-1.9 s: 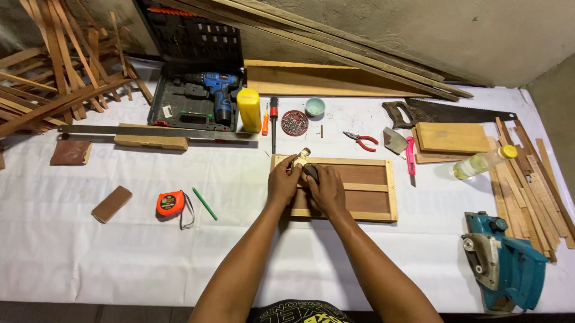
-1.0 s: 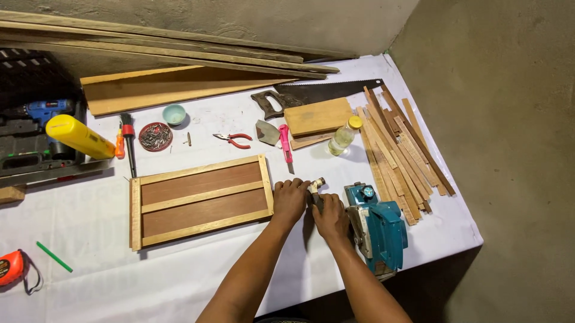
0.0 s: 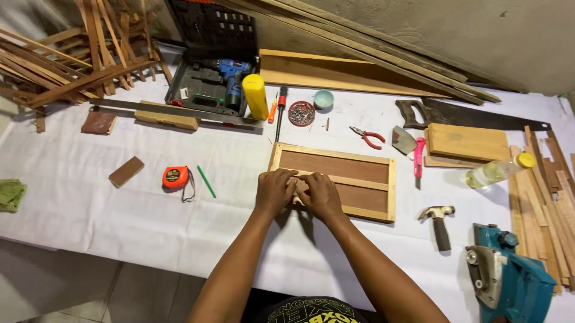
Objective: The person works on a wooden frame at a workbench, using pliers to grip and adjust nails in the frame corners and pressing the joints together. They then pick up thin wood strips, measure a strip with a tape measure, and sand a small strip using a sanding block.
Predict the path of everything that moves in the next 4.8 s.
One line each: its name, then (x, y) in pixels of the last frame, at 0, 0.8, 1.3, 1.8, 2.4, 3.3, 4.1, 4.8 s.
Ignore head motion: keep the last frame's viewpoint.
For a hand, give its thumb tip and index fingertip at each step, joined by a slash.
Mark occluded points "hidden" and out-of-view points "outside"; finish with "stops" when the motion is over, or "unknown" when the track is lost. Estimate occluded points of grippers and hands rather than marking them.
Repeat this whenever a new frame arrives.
orange tape measure: (175, 178) (175, 178) (175, 178) (175, 178) (175, 178) (175, 178) (181, 167) (293, 187)
rectangular wooden frame: (332, 181) (328, 174) (327, 170) stops
left hand: (296, 182)/(296, 173) (272, 196)/(269, 187) (272, 193)/(269, 186) (270, 193)/(269, 187) (271, 192)/(270, 188) (243, 186)/(240, 175) (179, 160)/(188, 159) (261, 177)/(262, 179)
right hand: (298, 190)/(301, 178) (278, 196)/(279, 188) (273, 197)/(277, 187) (274, 194)/(277, 186) (275, 193)/(279, 187) (244, 185)/(246, 173) (172, 176)/(180, 155) (283, 186)/(290, 181)

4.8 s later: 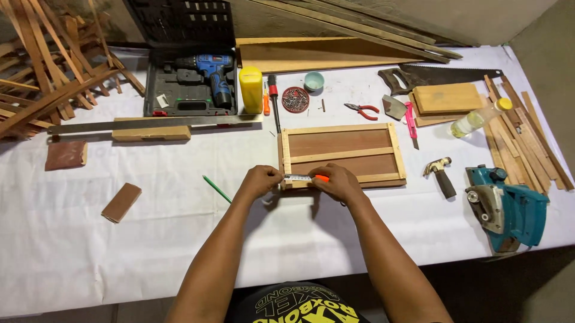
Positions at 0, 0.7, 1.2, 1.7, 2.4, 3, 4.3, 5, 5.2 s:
orange tape measure: (321, 180) (327, 174) (323, 184) (256, 180) (196, 206) (185, 203) stops
left hand: (281, 178)/(280, 180) (280, 165)/(278, 167) (286, 155)/(282, 158) (252, 173)/(254, 173) (198, 182)/(199, 170) (288, 131)/(286, 123) (296, 103)/(293, 102) (290, 124)/(288, 124) (280, 153)/(279, 147)
right hand: (311, 181)/(313, 175) (320, 174)/(319, 172) (315, 181)/(319, 181) (253, 189)/(253, 161) (195, 204)/(192, 175) (294, 141)/(293, 128) (298, 105)/(298, 105) (300, 126)/(301, 129) (299, 146)/(302, 146)

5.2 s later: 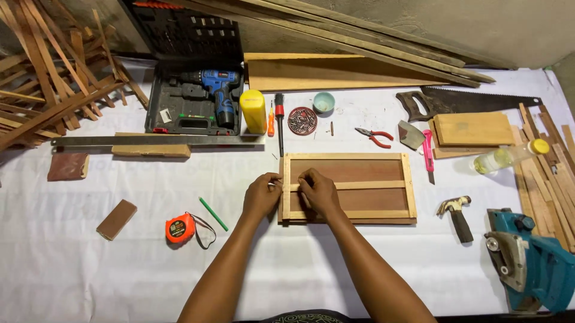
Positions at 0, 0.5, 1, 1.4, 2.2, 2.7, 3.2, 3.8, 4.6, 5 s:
claw hammer with black grip: (457, 216) (457, 216) (457, 216) (457, 216) (457, 216) (457, 216) (457, 216) (457, 216) (426, 214) (432, 212)
rectangular wooden frame: (348, 186) (348, 186) (344, 189) (344, 190) (340, 193) (338, 193) (338, 192) (344, 198) stops
left hand: (279, 185)/(279, 178) (276, 211)/(274, 198) (283, 224)/(282, 213) (283, 223)/(281, 213) (282, 222)/(279, 212) (281, 222)/(280, 212) (280, 220)/(281, 212) (290, 225)/(287, 197) (424, 215)/(427, 203) (429, 211)/(431, 202)
right hand: (300, 180)/(303, 179) (291, 206)/(294, 205) (289, 214)/(293, 212) (286, 219)/(290, 216) (282, 220)/(282, 215) (282, 221)/(281, 214) (282, 223)/(280, 215) (295, 221)/(299, 211) (430, 219)/(434, 211) (436, 222)/(439, 202)

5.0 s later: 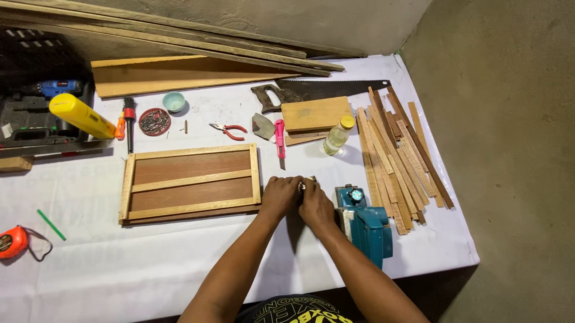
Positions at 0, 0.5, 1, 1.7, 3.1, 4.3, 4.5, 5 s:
claw hammer with black grip: (306, 190) (249, 179) (156, 197) (154, 199) (140, 206) (128, 212) (138, 207) (137, 206)
rectangular wooden frame: (191, 180) (191, 180) (191, 180) (191, 174) (197, 174) (202, 175) stops
left hand: (297, 189)/(300, 180) (245, 178)/(244, 165) (130, 204)/(129, 193) (140, 210)/(140, 204) (143, 210)/(144, 202) stops
right hand: (306, 199)/(306, 180) (251, 183)/(256, 163) (158, 196)/(160, 198) (157, 199)/(162, 201) (147, 206)/(154, 204) (139, 218)/(147, 197) (146, 211)/(159, 213) (149, 210)/(163, 211)

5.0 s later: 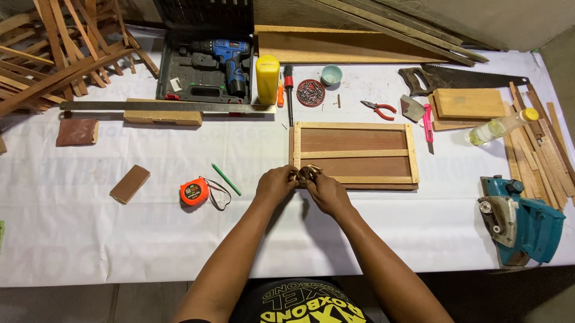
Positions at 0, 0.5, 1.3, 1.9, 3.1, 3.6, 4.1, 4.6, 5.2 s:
claw hammer with black grip: (312, 177) (313, 178) (390, 172) (442, 182) (453, 186) stops
left hand: (298, 183)/(295, 172) (300, 183)/(295, 171) (384, 171)/(379, 158) (428, 185)/(429, 176) (294, 162)/(291, 156) (299, 162)/(291, 154) stops
right hand: (310, 181)/(315, 183) (309, 182)/(312, 180) (384, 179)/(394, 158) (436, 193)/(439, 175) (305, 161)/(306, 153) stops

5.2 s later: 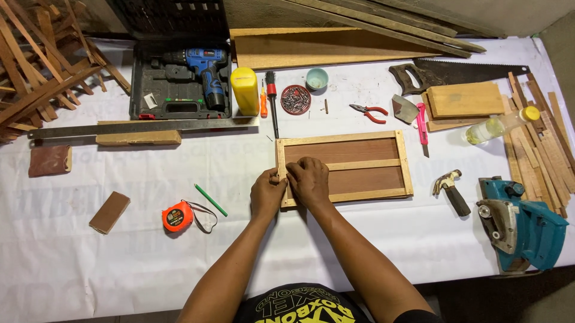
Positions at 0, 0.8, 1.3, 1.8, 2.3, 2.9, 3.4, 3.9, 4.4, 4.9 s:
left hand: (286, 179)/(276, 170) (285, 180)/(274, 171) (357, 177)/(354, 163) (363, 167)/(363, 158) (365, 169)/(364, 157) (279, 181)/(269, 172) (283, 185)/(273, 178) (284, 184)/(274, 177) (285, 184)/(275, 177) (310, 176)/(298, 160)
right hand: (288, 174)/(289, 166) (313, 168)/(315, 157) (388, 170)/(403, 159) (389, 171)/(399, 161) (390, 169)/(403, 159) (302, 183)/(302, 168) (293, 177)/(291, 171) (294, 177)/(291, 171) (294, 176)/(292, 171) (335, 175)/(336, 164)

